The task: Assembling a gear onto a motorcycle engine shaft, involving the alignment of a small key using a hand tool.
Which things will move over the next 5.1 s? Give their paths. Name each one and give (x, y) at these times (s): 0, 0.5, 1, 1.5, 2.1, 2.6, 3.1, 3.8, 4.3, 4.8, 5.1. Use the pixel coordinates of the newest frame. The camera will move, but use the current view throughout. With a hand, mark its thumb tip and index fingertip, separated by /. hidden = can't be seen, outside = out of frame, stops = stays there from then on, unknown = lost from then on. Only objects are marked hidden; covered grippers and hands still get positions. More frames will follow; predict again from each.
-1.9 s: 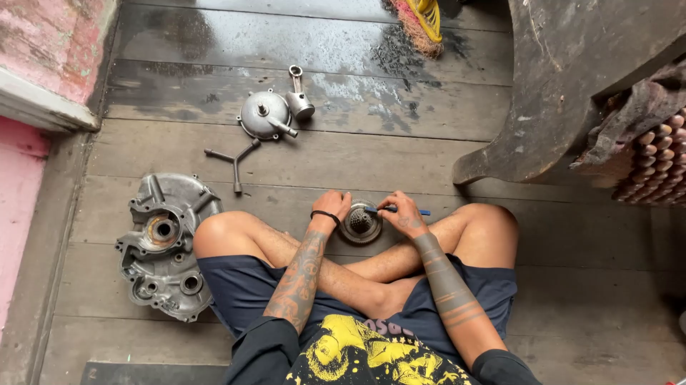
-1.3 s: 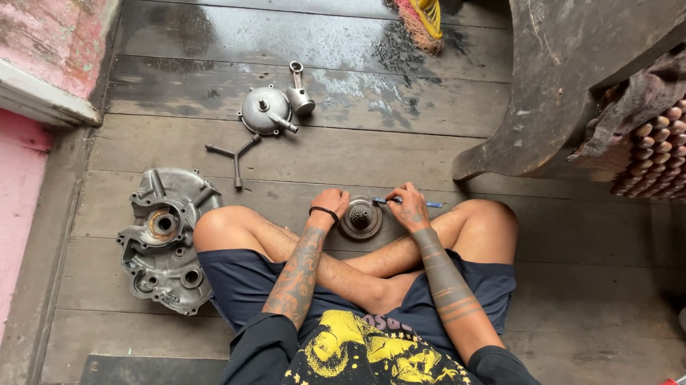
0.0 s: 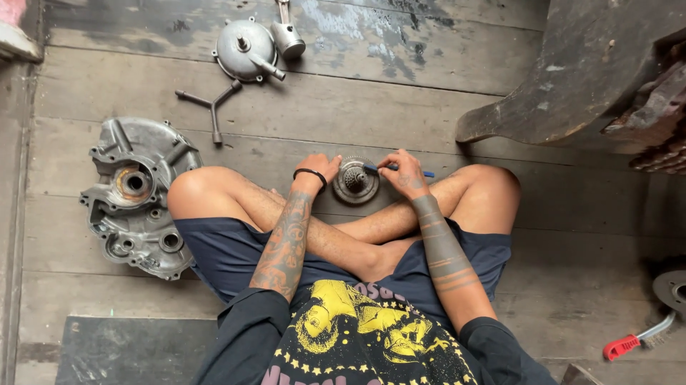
left hand: (337, 154)/(324, 174) (356, 192)/(358, 157) (359, 196)/(349, 161) (363, 198)/(350, 160) (364, 195)/(350, 155) (362, 197)/(349, 157) (357, 198)/(343, 159) (349, 195)/(337, 158) (346, 191)/(334, 160) (346, 184)/(338, 169) (347, 182)/(342, 165)

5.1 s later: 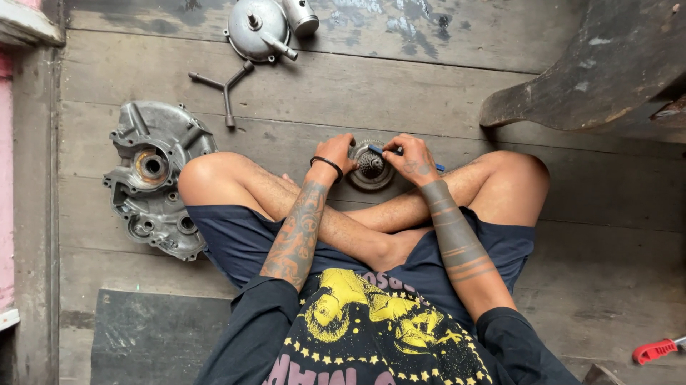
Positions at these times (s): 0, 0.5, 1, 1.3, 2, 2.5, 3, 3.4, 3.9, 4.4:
left hand: (356, 163)/(351, 145) (356, 163)/(355, 144) (356, 156)/(360, 143) (349, 153)/(347, 147) (355, 155)/(355, 146) (352, 149)/(358, 145) (357, 156)/(359, 143) stops

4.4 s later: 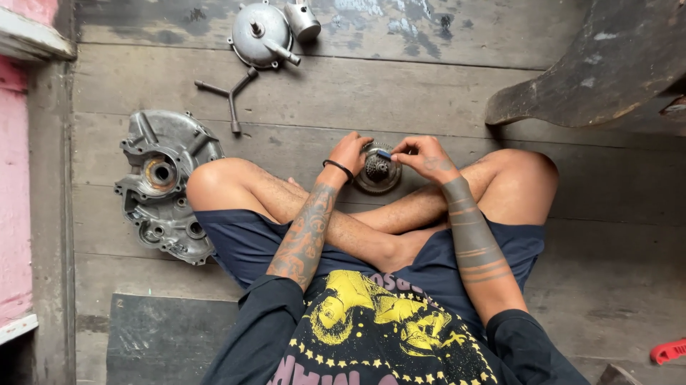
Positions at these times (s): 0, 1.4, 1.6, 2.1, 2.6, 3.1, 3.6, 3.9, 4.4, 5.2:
left hand: (363, 153)/(370, 141) (363, 146)/(364, 132) (363, 147)/(367, 134) (361, 147)/(373, 139) (357, 145)/(372, 139) (347, 150)/(354, 150) (350, 153)/(359, 145) (349, 152)/(360, 145) (352, 151)/(366, 143) (355, 152)/(369, 141)

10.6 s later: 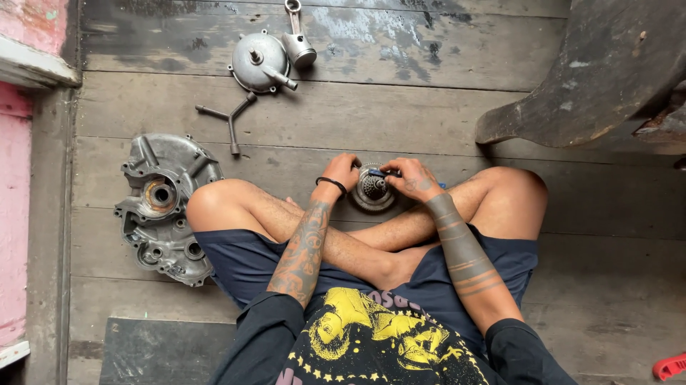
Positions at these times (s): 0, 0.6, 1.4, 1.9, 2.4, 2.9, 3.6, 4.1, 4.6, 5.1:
right hand: (388, 180)/(382, 171) (387, 173)/(380, 170) (391, 181)/(385, 174) (392, 182)/(386, 175) (390, 181)/(385, 176) (389, 179)/(384, 174) (386, 178)/(381, 173) (389, 181)/(386, 178) (386, 188)/(382, 184) (390, 189)/(383, 185)

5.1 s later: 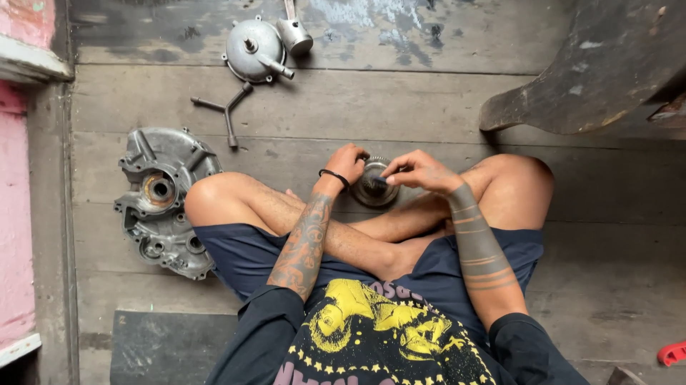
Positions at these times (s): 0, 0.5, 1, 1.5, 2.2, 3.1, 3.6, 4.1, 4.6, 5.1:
metal gear cluster on shaft: (374, 183) (381, 182) (370, 171) (348, 147) (326, 134) (330, 142) (353, 147) (354, 141) (352, 139) (345, 159)
blue toothbrush: (408, 180) (429, 141) (433, 143) (431, 146) (428, 146) (424, 147) (426, 149) (426, 150) (433, 143) (553, 161)
left hand: (359, 160)/(364, 157) (395, 199)/(385, 179) (371, 171)/(367, 159) (333, 136)/(329, 132) (303, 136)/(312, 131) (309, 136)/(313, 142) (334, 144)/(337, 152) (335, 142)/(338, 142) (334, 165)/(333, 144) (334, 179)/(332, 159)
right hand: (391, 180)/(383, 177) (426, 128)/(424, 122) (431, 128)/(428, 123) (427, 131)/(425, 127) (423, 132)/(421, 128) (421, 135)/(419, 130) (421, 136)/(419, 131) (420, 139)/(418, 132) (436, 126)/(434, 121) (564, 153)/(554, 148)

